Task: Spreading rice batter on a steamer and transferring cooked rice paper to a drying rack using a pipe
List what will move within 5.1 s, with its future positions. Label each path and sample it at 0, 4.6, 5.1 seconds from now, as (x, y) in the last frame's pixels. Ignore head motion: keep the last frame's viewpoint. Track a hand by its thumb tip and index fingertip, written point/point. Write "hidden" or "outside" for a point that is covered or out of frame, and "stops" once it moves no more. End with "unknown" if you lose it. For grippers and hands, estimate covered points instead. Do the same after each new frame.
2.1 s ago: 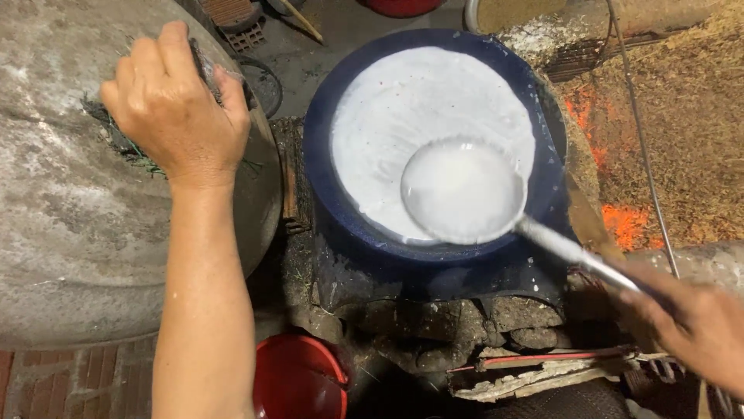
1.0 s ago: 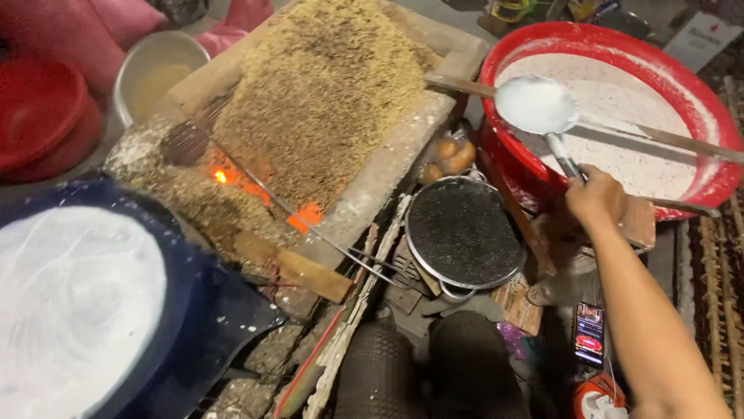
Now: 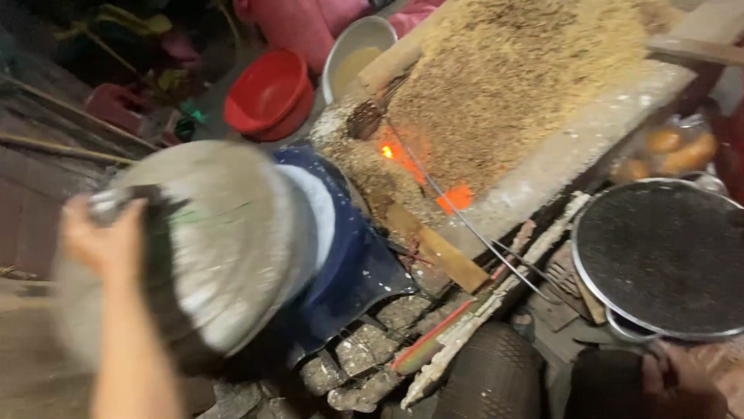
large domed metal lid: (180, 250) (359, 196) (359, 196)
right hand: (651, 358)/(652, 342) outside outside

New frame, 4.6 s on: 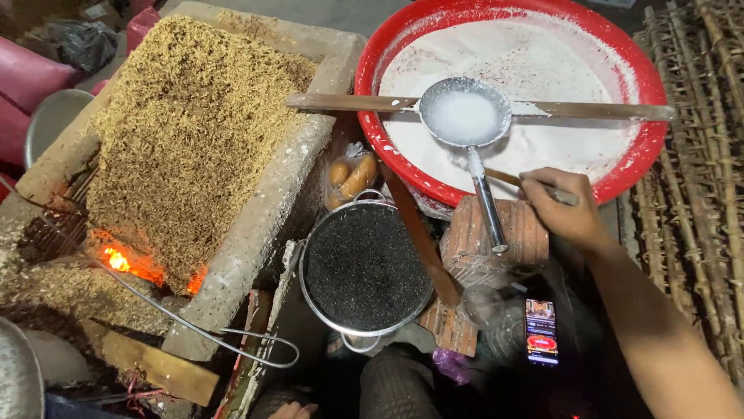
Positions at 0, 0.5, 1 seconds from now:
batter stirring stick: (530, 186) (608, 182) (571, 180)
right hand: (525, 183)/(518, 178) (609, 189)/(604, 184) (572, 179)/(567, 177)

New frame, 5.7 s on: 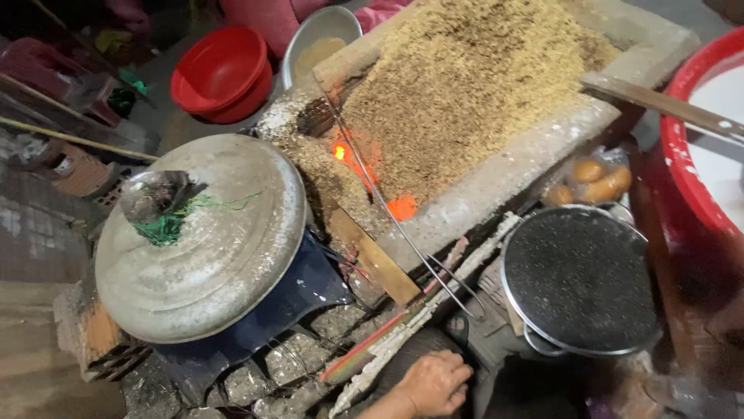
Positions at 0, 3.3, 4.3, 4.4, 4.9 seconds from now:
metal poker rod with loop handle: (392, 218) (554, 152) (517, 253) (515, 254) (488, 208)
right hand: (662, 192)/(653, 189) (615, 228)/(605, 194) (504, 250)/(494, 231) (503, 249)/(495, 233) (497, 229)/(494, 214)

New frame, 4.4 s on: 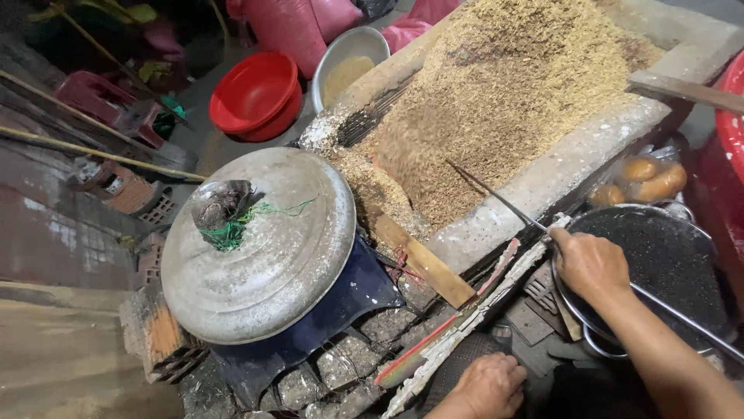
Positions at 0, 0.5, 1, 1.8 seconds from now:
metal poker rod with loop handle: (581, 254) (548, 208) (472, 186) (472, 186)
left hand: (520, 394)/(514, 382) (518, 390)/(514, 381) (513, 388)/(511, 380) (505, 382)/(509, 376)
right hand: (566, 249)/(555, 234) (559, 229)/(553, 215) (594, 256)/(594, 243) outside

